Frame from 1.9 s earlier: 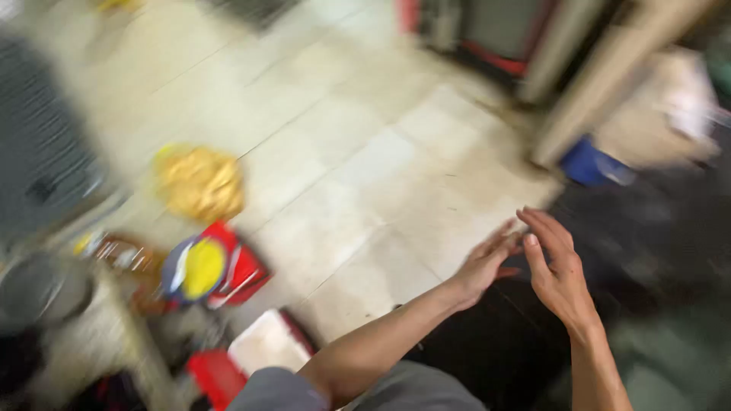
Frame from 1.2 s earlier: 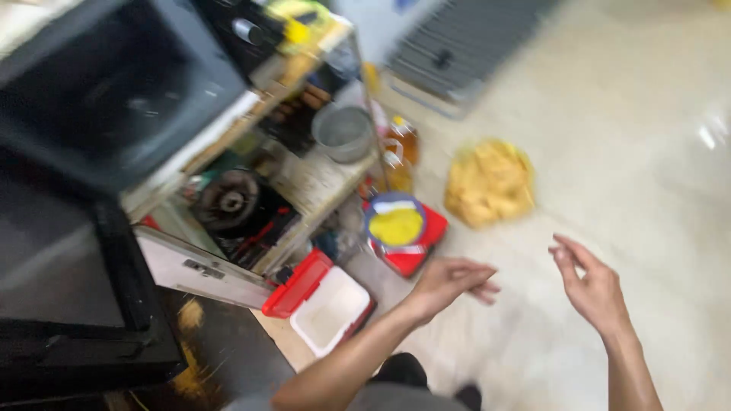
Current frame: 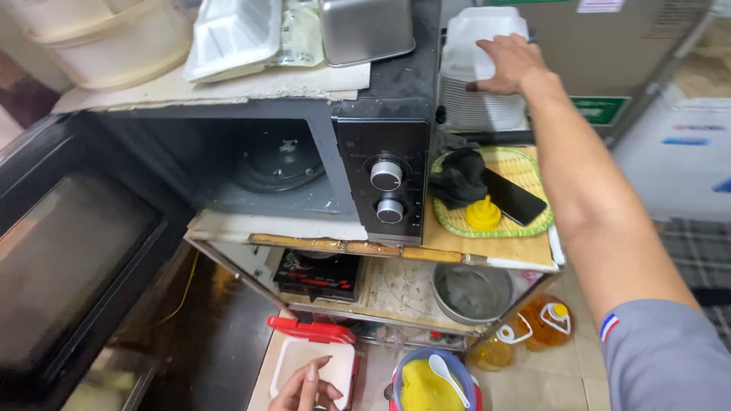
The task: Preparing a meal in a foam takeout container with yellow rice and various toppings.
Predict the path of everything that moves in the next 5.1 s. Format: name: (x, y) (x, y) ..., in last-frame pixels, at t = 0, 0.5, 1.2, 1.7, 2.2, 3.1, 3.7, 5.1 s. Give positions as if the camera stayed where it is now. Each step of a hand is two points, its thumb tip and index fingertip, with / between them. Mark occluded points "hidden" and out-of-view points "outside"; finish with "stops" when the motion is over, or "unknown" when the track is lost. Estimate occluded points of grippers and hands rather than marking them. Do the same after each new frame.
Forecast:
white foam takeout container: (485, 43) (473, 44) (454, 268) (352, 333) (325, 319) (315, 275) (386, 315) (403, 312)
white foam takeout container: hidden hidden hidden hidden hidden (344, 295) (355, 268) (355, 268)
red cooler with hinged lid: (313, 363) (313, 363) (313, 363) (313, 363) (340, 293) (348, 264) stops
white plastic rice paddle: (447, 378) (447, 378) (447, 378) (447, 378) (447, 378) (441, 263) (447, 277) (450, 292)
left hand: (313, 372)/(326, 362) (346, 365)/(356, 354) (428, 301)/(423, 291) (330, 346)/(325, 345) (312, 318)/(309, 317) (298, 272)/(293, 277) (383, 299)/(393, 295) (393, 299)/(402, 297)
right hand: (467, 90)/(478, 40) (512, 59)/(506, 52) (522, 302)/(523, 290) (392, 315)/(392, 308) (363, 307)/(358, 296) (446, 275)/(451, 273) (450, 269)/(449, 270) (448, 280)/(450, 284)

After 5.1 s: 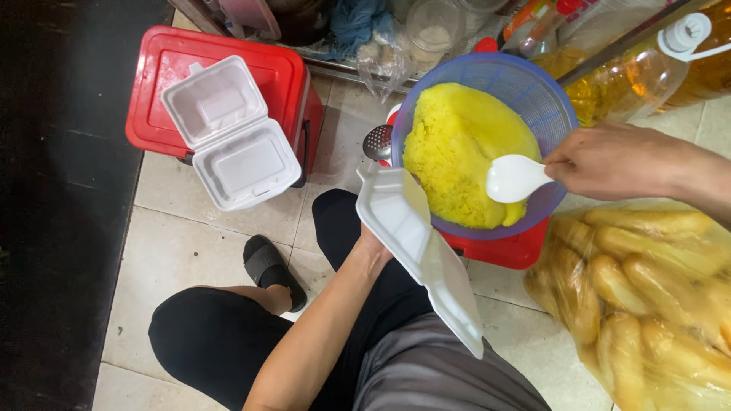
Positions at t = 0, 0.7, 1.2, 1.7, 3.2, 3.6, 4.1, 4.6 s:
white foam takeout container: (420, 253) (424, 253) (454, 277) (454, 289) (396, 205) (465, 208) (467, 220) (471, 226)
white plastic rice paddle: (520, 178) (493, 180) (495, 192) (489, 173) (525, 187) (496, 181) (510, 125) (451, 160)
left hand: (392, 187)/(413, 184) (392, 184)/(417, 185) (437, 225)/(430, 198) (468, 246)/(455, 228) (332, 164)/(344, 144) (394, 148)/(418, 133) (444, 183)/(437, 157) (434, 183)/(437, 159)
right hand: (553, 169)/(543, 173) (490, 174)/(485, 188) (491, 187)/(480, 194) (503, 193)/(495, 184) (532, 189)/(511, 192) (501, 190)/(497, 176) (541, 164)/(530, 140) (524, 171)/(473, 147)

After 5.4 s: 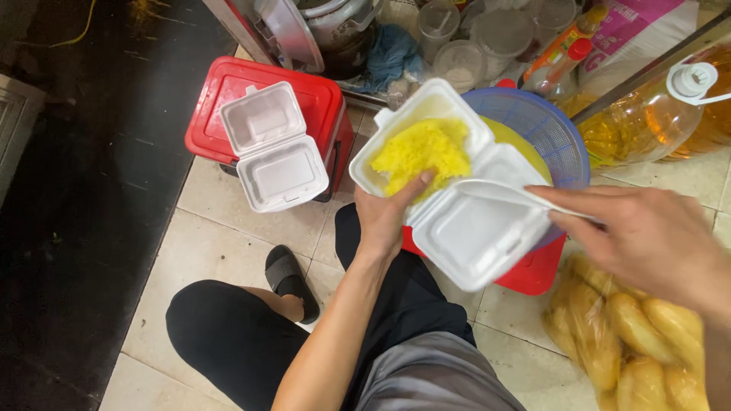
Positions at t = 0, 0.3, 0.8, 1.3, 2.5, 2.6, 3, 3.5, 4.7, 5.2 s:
white foam takeout container: (451, 186) (450, 193) (475, 213) (451, 188) (451, 187) (467, 186) (450, 182) (390, 165) (339, 126) (339, 126)
white foam takeout container: (273, 146) (273, 146) (273, 146) (273, 146) (273, 146) (273, 146) (273, 146) (273, 146) (392, 216) (408, 270)
white plastic rice paddle: (503, 193) (504, 156) (504, 132) (465, 167) (584, 150) (573, 146) (525, 127) (469, 106) (436, 172) (560, 188)
left hand: (430, 178)/(409, 151) (440, 191)/(421, 165) (446, 197)/(431, 174) (401, 177)/(386, 165) (341, 191)/(375, 165) (350, 195)/(386, 168) (404, 221)/(420, 179) (377, 196)/(372, 175) (320, 183)/(329, 178) (384, 195)/(399, 181)
right hand: (559, 210)/(536, 184) (545, 181)/(542, 160) (532, 182)/(524, 152) (520, 197)/(489, 164) (555, 206)/(545, 187) (537, 215)/(521, 194) (482, 187)/(482, 155) (441, 163)/(445, 156) (446, 222)/(456, 201) (603, 205)/(593, 180)

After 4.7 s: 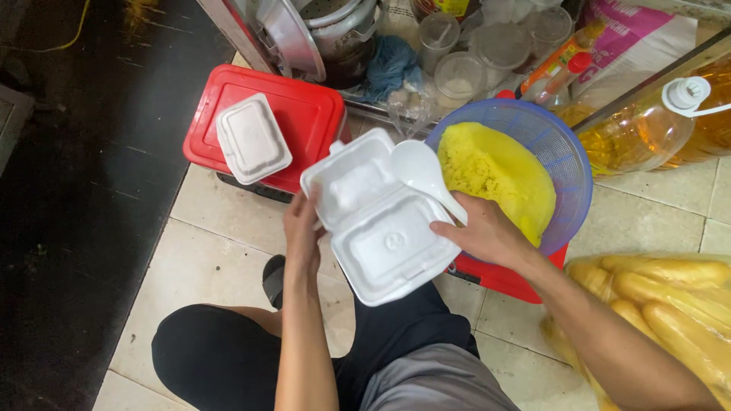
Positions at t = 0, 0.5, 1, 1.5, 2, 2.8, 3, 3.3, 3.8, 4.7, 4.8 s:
white foam takeout container: (380, 217) (413, 279) (491, 261) (501, 274) (484, 330) (477, 297) (481, 297) (487, 300) (485, 283) (507, 276) (514, 273)
white plastic rice paddle: (424, 175) (546, 189) (580, 156) (659, 129) (568, 92) (520, 195) (509, 202) (504, 206) (515, 207) (535, 201) (537, 201)
blue colander of yellow rice: (506, 180) (506, 180) (506, 180) (506, 180) (609, 189) (555, 192) (557, 196) (566, 201) (557, 188) (563, 200) (563, 200)
left hand: (305, 186)/(314, 183) (371, 198)/(386, 185) (431, 188)/(444, 177) (437, 208)/(450, 207) (461, 269)/(469, 269) (433, 226)/(449, 228) (442, 226)/(453, 229) (452, 227)/(461, 232) (433, 227)/(454, 221) (441, 219)/(462, 213) (441, 215)/(461, 207)
right hand: (434, 225)/(443, 205) (589, 205)/(577, 181) (624, 153)/(612, 148) (651, 165)/(665, 160) (589, 128)/(591, 115) (553, 190)/(532, 183) (533, 193)/(519, 192) (520, 200)/(507, 201) (548, 214)/(535, 206) (551, 244)/(541, 232) (545, 242)/(535, 236)

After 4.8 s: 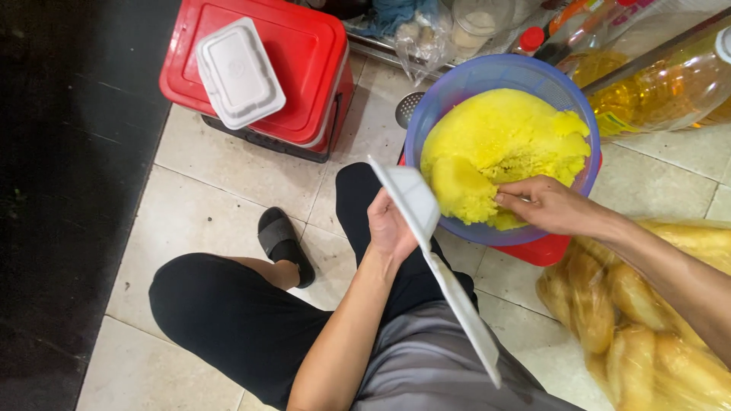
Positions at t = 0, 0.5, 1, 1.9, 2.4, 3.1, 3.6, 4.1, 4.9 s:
white foam takeout container: (432, 257) (346, 212) (443, 180) (360, 241) (381, 267) (384, 271) (399, 299) (447, 310) (386, 224)
white plastic rice paddle: (490, 161) (501, 158) (439, 154) (510, 175) (494, 226) (503, 227) (480, 167) (479, 204) (516, 215)
blue colander of yellow rice: (503, 150) (503, 150) (503, 150) (503, 150) (503, 150) (503, 150) (503, 150) (550, 256) (543, 220)
left hand: (393, 184)/(413, 174) (281, 183)/(295, 171) (332, 173)/(366, 142) (294, 205)/(301, 192) (314, 207)/(340, 201) (324, 220)/(339, 208) (367, 231)/(366, 217) (430, 248)/(436, 230) (364, 153)/(385, 150)
right hand: (500, 203)/(492, 197) (515, 173)/(493, 159) (463, 193)/(458, 152) (552, 200)/(535, 172) (544, 246)/(513, 214) (557, 260)/(536, 227) (507, 179)/(521, 173) (497, 189)/(522, 185) (553, 234)/(548, 212)

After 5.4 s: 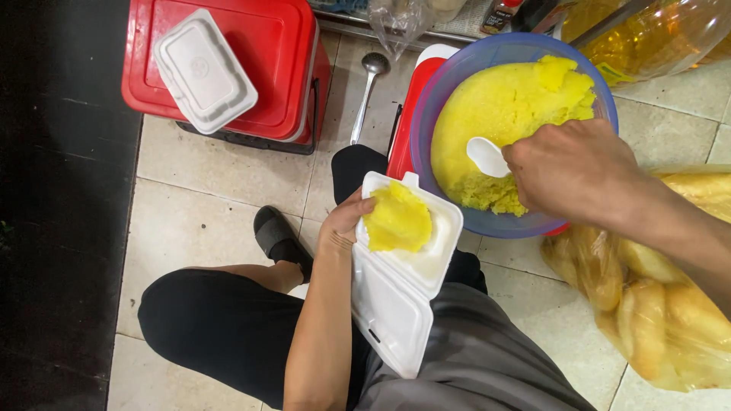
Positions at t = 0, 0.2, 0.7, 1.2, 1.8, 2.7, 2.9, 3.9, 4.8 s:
white foam takeout container: (400, 272) (400, 273) (402, 274) (412, 274) (408, 275) (389, 215) (408, 208) (395, 197) (295, 227)
white plastic rice paddle: (489, 158) (480, 161) (479, 155) (479, 148) (451, 155) (461, 139) (429, 143) hidden (407, 165)
left hand: (373, 203)/(393, 185) (372, 207)/(394, 187) (371, 207)/(394, 179) (384, 215)/(402, 179) (381, 211)/(403, 178) (312, 172)/(327, 168) (324, 171)/(340, 161) (268, 194)/(309, 166) (152, 224)/(189, 185)
right hand: (533, 177)/(535, 176) (513, 161)/(507, 165) (508, 168)/(494, 159) (516, 162)/(497, 150) (474, 156)/(461, 147) (499, 156)/(482, 135) (470, 167)/(456, 141) (472, 193)/(464, 173) (433, 212)/(429, 174)

